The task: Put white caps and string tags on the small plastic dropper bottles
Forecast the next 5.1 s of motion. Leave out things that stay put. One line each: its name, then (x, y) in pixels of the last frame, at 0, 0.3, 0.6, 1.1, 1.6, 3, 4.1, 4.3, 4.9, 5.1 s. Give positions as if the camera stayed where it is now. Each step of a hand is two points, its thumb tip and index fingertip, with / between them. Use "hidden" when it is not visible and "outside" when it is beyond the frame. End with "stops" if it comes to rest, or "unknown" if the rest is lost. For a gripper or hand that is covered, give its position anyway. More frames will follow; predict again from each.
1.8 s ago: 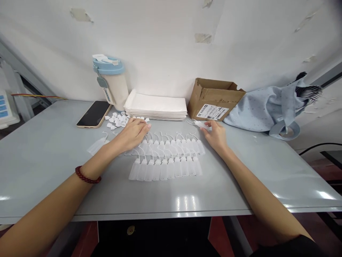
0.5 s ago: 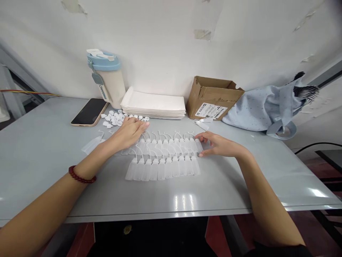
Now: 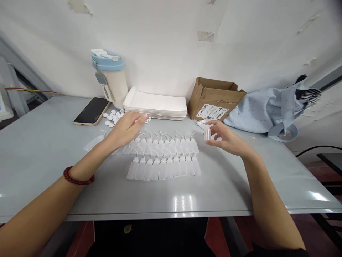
small translucent dropper bottle: (207, 133) (207, 132) (205, 131) (204, 130) (202, 131) (182, 150) (186, 159) stops
white nozzle cap: (149, 119) (149, 118) (173, 153) (173, 153) (176, 155) (173, 147) (178, 157) (178, 157) (179, 155) (179, 153)
left hand: (147, 115)/(147, 124) (150, 119)/(149, 121) (153, 124)/(150, 124) (171, 157)/(173, 152) (174, 158)/(173, 155) (174, 151)/(176, 148) (178, 161)/(184, 158) (178, 160)/(185, 158) (180, 158)/(183, 154) (181, 154)/(179, 158)
right hand: (206, 142)/(205, 127) (205, 141)/(206, 124) (200, 136)/(202, 126) (198, 133)/(198, 124) (198, 134)/(197, 125) (179, 155)/(174, 146) (181, 146)/(182, 151) stops

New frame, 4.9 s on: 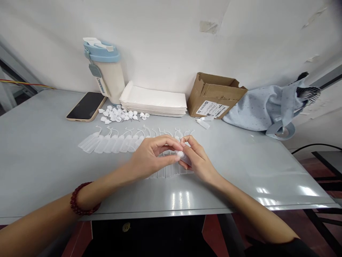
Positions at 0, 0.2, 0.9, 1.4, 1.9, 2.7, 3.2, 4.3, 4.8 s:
small translucent dropper bottle: (185, 156) (184, 156) (184, 160) (185, 159) (184, 157) (181, 146) (207, 126) stops
white nozzle cap: (180, 154) (180, 152) (179, 157) (179, 156) (178, 157) (176, 145) (201, 122) stops
left hand: (180, 156)/(182, 152) (181, 152)/(179, 156) (181, 158)/(179, 165) (180, 159)/(178, 162) (179, 159)/(175, 165) (170, 136)/(169, 142) (157, 125)/(157, 131) (146, 118)/(142, 122) (147, 121)/(147, 120)
right hand: (180, 142)/(183, 148) (181, 143)/(182, 148) (180, 147)/(180, 151) (179, 145)/(181, 151) (178, 147)/(180, 153) (181, 143)/(182, 143) (199, 124)/(203, 122) (198, 133)/(201, 133) (197, 140)/(191, 133)

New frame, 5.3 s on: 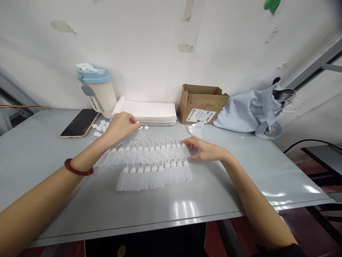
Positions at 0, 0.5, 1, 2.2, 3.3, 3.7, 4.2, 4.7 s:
small translucent dropper bottle: (186, 151) (190, 138) (183, 139) (174, 155) (172, 155) (175, 156) (173, 156) (172, 158)
white nozzle cap: (138, 122) (147, 138) (153, 145) (163, 153) (162, 155) (163, 154) (163, 155) (163, 157)
left hand: (139, 126)/(138, 127) (149, 138)/(147, 137) (156, 148)/(154, 147) (166, 155)/(166, 153) (164, 156)/(166, 153) (164, 157)/(165, 152) (162, 158)/(165, 153) (165, 158)/(166, 157)
right hand: (189, 159)/(181, 145) (192, 149)/(186, 133) (183, 137)/(179, 132) (167, 157)/(166, 144) (168, 157)/(163, 154) (168, 156)/(168, 157) (169, 158)/(164, 154) (167, 161)/(164, 156)

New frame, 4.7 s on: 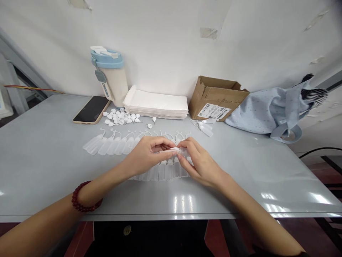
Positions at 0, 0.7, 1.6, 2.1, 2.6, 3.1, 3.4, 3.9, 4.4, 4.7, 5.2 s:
small translucent dropper bottle: (184, 153) (179, 156) (184, 159) (183, 159) (183, 160) (181, 161) (183, 161) (180, 148) (178, 153) (179, 152) (179, 150)
white nozzle cap: (175, 151) (175, 154) (178, 156) (177, 157) (178, 157) (178, 157) (179, 160) (172, 146) stops
left hand: (178, 152)/(178, 151) (178, 157)/(180, 158) (180, 158)/(179, 149) (182, 158)/(181, 157) (181, 155)/(179, 157) (182, 159)/(180, 158) (179, 160)/(181, 161) (176, 144)/(173, 151) (175, 153)/(175, 152) (175, 149)/(177, 145) (175, 148)/(174, 156)
right hand: (179, 155)/(176, 149) (181, 147)/(187, 160) (179, 142)/(183, 159) (179, 144)/(186, 159) (179, 144)/(183, 157) (179, 145)/(182, 156) (179, 143)/(182, 154) (182, 149)/(177, 147) (181, 144)/(191, 160) (179, 152)/(174, 150) (181, 150)/(176, 152)

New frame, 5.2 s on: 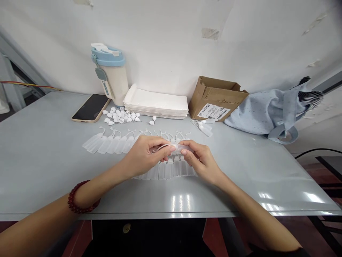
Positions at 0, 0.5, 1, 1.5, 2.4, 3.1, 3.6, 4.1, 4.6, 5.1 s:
small translucent dropper bottle: (183, 148) (198, 131) (209, 131) (207, 127) stops
small translucent dropper bottle: hidden (197, 167) (197, 167) (197, 167) (200, 167) (195, 148) (192, 146) (187, 150) (185, 151) (186, 155)
white nozzle cap: (175, 147) (191, 128) (202, 129) (201, 125) stops
white nozzle cap: (151, 123) (150, 123) (150, 123) (149, 123) (151, 125) (172, 149) (177, 153) (176, 147) (175, 149) (176, 154)
left hand: (176, 147)/(175, 155) (152, 125)/(155, 124) (152, 125)/(157, 127) (151, 125)/(152, 123) (155, 128)/(151, 124) (177, 153)/(176, 146) (181, 158)/(182, 151) (179, 150)/(184, 145) (178, 152)/(180, 148) (177, 155)/(180, 156)
right hand: (182, 149)/(176, 151) (197, 128)/(194, 135) (205, 132)/(203, 129) (198, 136)/(198, 137) (199, 178)/(197, 158) (197, 160)/(194, 139) (192, 142)/(189, 143) (181, 152)/(182, 148) (181, 155)/(177, 151) (173, 163)/(182, 149)

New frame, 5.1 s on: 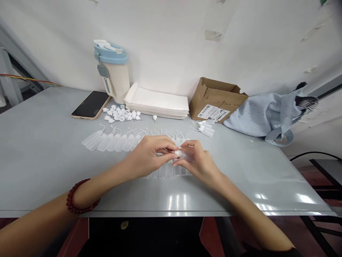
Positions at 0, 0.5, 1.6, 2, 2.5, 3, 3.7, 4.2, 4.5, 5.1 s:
left hand: (177, 154)/(181, 156) (175, 155)/(182, 160) (177, 148)/(171, 162) (178, 154)/(179, 154) (180, 160)/(174, 168) (180, 158)/(166, 172) (179, 151)/(179, 149) (178, 159)/(180, 157) (176, 146)/(174, 150) (176, 151)/(176, 151)
right hand: (173, 162)/(182, 149) (178, 160)/(184, 152) (178, 157)/(178, 152) (179, 156)/(179, 152) (182, 152)/(181, 146) (182, 152)/(179, 146) (180, 154)/(178, 150) (184, 152)/(187, 152) (182, 156)/(182, 147) (186, 147)/(182, 159)

